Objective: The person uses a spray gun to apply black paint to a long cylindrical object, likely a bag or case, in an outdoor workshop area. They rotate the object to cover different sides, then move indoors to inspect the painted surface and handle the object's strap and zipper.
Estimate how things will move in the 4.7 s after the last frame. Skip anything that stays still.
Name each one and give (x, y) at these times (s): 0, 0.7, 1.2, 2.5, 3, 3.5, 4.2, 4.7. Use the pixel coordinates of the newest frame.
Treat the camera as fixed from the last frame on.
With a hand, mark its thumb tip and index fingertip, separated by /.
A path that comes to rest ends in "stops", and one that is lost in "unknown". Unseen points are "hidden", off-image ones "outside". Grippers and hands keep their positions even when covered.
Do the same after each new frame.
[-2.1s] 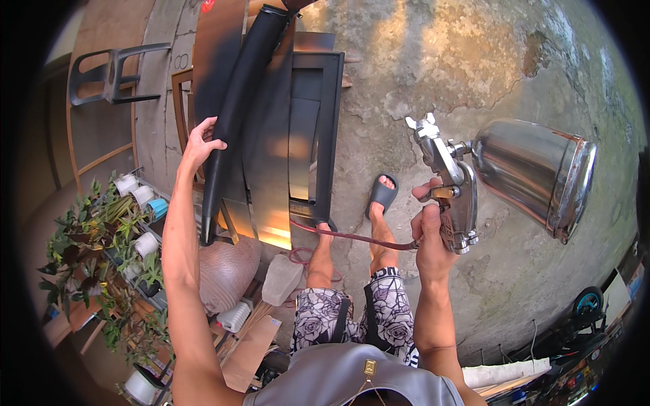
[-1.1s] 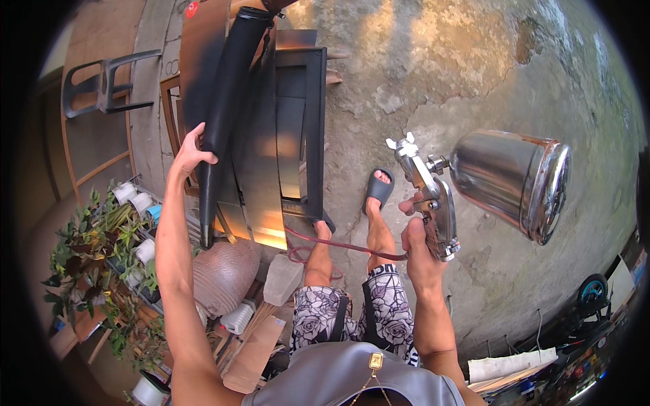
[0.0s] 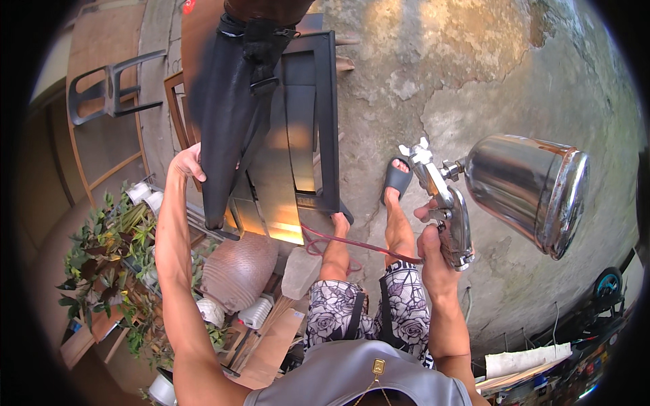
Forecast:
long black case with strap: (227, 117) (226, 116) (232, 113) (258, 132) (264, 136) (270, 130) stops
metal spray gun with red hose: (467, 193) (470, 193) (469, 191) (462, 198) (462, 200) (499, 170) (449, 155) (428, 145)
left hand: (195, 184)/(233, 154) (220, 178)/(224, 136) (243, 141)/(207, 127) (267, 148)/(240, 137) (279, 153)/(247, 137) (285, 150)/(251, 130) stops
right hand: (425, 224)/(430, 205) (432, 223)/(433, 211) (428, 226)/(436, 200) (414, 237)/(422, 208) (405, 236)/(416, 203) (433, 207)/(445, 172) (385, 203)/(408, 201) (374, 201)/(394, 206)

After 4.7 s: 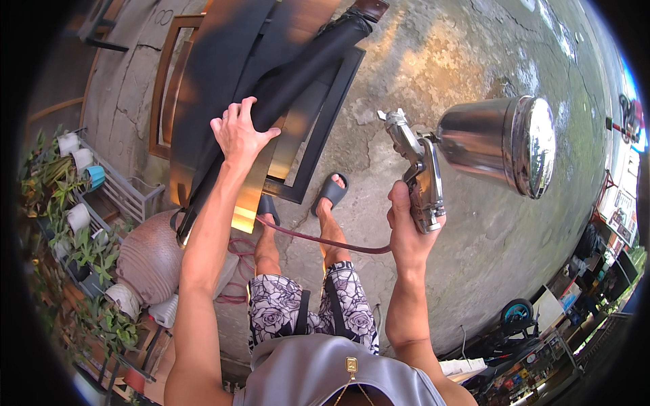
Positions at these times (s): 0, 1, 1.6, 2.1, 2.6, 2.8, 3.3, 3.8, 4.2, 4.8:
long black case with strap: (268, 109) (268, 104) (256, 100) (237, 94) (246, 120) stops
metal spray gun with red hose: (442, 157) (430, 196) (441, 205) (437, 211) (417, 220) (402, 227) (264, 294) hidden hidden hidden
left hand: (273, 131)/(254, 100) (270, 132)/(251, 99) (259, 124)/(241, 94) (235, 105)/(219, 88) (150, 151)/(171, 121) (149, 159)/(168, 126) (259, 255)/(258, 263) (293, 352)/(295, 349) (383, 322)/(389, 320) (269, 376)/(270, 371)
right hand: (394, 187)/(403, 195) (390, 222)/(394, 215) (403, 227)/(406, 215) (401, 232)/(407, 215) (391, 238)/(393, 220) (386, 242)/(386, 223) (295, 281)/(298, 259) outside outside unknown

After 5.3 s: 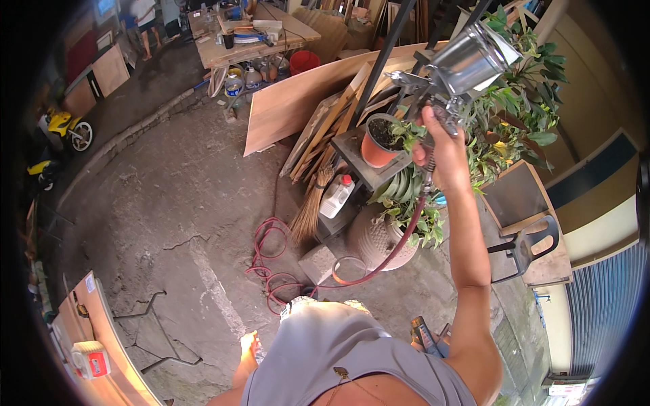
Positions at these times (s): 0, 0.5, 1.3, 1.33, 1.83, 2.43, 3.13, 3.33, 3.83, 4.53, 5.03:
long black case with strap: (433, 347) (433, 347) (433, 347) (433, 347) (433, 347) (433, 347) (433, 347) (433, 347) (433, 347) (427, 367) (442, 366)
metal spray gun with red hose: (447, 86) (343, 33) (340, 53) (336, 54) (342, 58) (384, 62) stops
left hand: (256, 330)/(256, 332) (248, 313)/(249, 313) (268, 355)/(268, 356) (265, 353)/(266, 354) (274, 360)/(274, 361) (259, 342)/(265, 348) (279, 301)/(272, 302) (338, 308)/(332, 307) (392, 323)/(385, 316) (404, 305)/(389, 301) (414, 305)/(403, 302)
right hand: (427, 110)/(421, 118) (327, 50)/(329, 62) (322, 65)/(330, 65) (320, 66)/(331, 63) (321, 67)/(327, 71) (320, 97)/(340, 89) (385, 369)/(383, 371) (372, 400)/(367, 400) outside (449, 400)/(441, 402) outside

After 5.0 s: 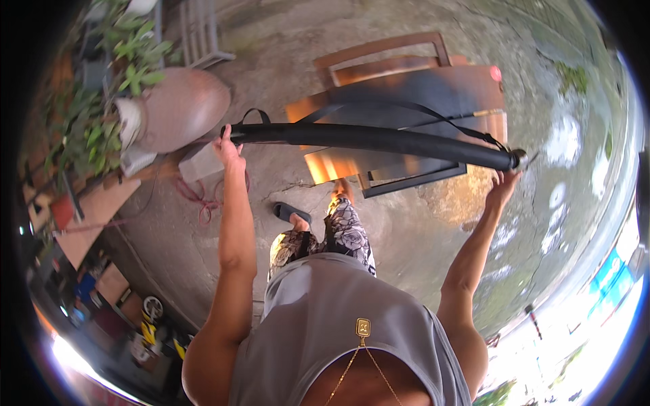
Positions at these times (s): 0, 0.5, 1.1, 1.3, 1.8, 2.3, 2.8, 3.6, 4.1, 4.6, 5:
long black case with strap: (374, 139) (232, 250) (170, 338) (175, 349) (166, 349) (125, 369) (102, 348) (61, 299) (45, 272) (37, 258) hidden
left hand: (226, 126)/(221, 135) (134, 293)/(126, 288) (175, 401)/(165, 401) outside (165, 403)/(152, 395) (133, 376)/(126, 377) (107, 357)/(97, 356) (61, 307)/(52, 301) unknown
right hand: (520, 173)/(507, 160) (529, 208)/(505, 170) (240, 207)/(213, 181) (179, 215)/(167, 195) (144, 229)/(145, 218) (121, 331)/(119, 330) (99, 335)/(97, 334) (52, 288)/(53, 288) (56, 279)/(52, 274) (56, 266)/(55, 262) (50, 262)/(49, 257)

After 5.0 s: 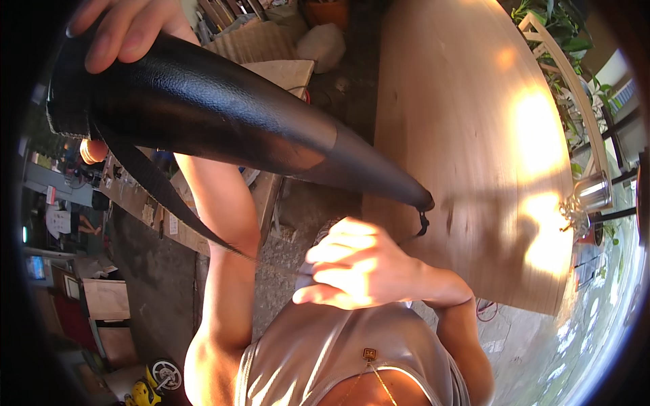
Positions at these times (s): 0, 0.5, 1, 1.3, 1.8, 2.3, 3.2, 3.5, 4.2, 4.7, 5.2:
long black case with strap: (274, 132) outside outside outside outside outside outside outside outside outside outside
left hand: (83, 55)/(88, 38) outside outside outside outside outside outside outside outside outside outside
right hand: (310, 283)/(325, 265) (310, 93)/(329, 37) outside outside outside outside outside outside outside outside outside

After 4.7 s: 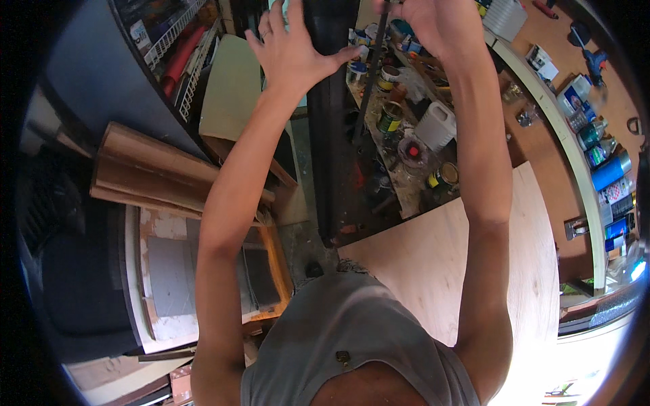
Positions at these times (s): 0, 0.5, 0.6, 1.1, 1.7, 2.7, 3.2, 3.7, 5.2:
long black case with strap: (330, 112) (318, 43) (317, 36) outside outside outside outside outside outside
left hand: (343, 50)/outside (324, 11)/outside (323, 9)/outside outside outside outside outside outside outside

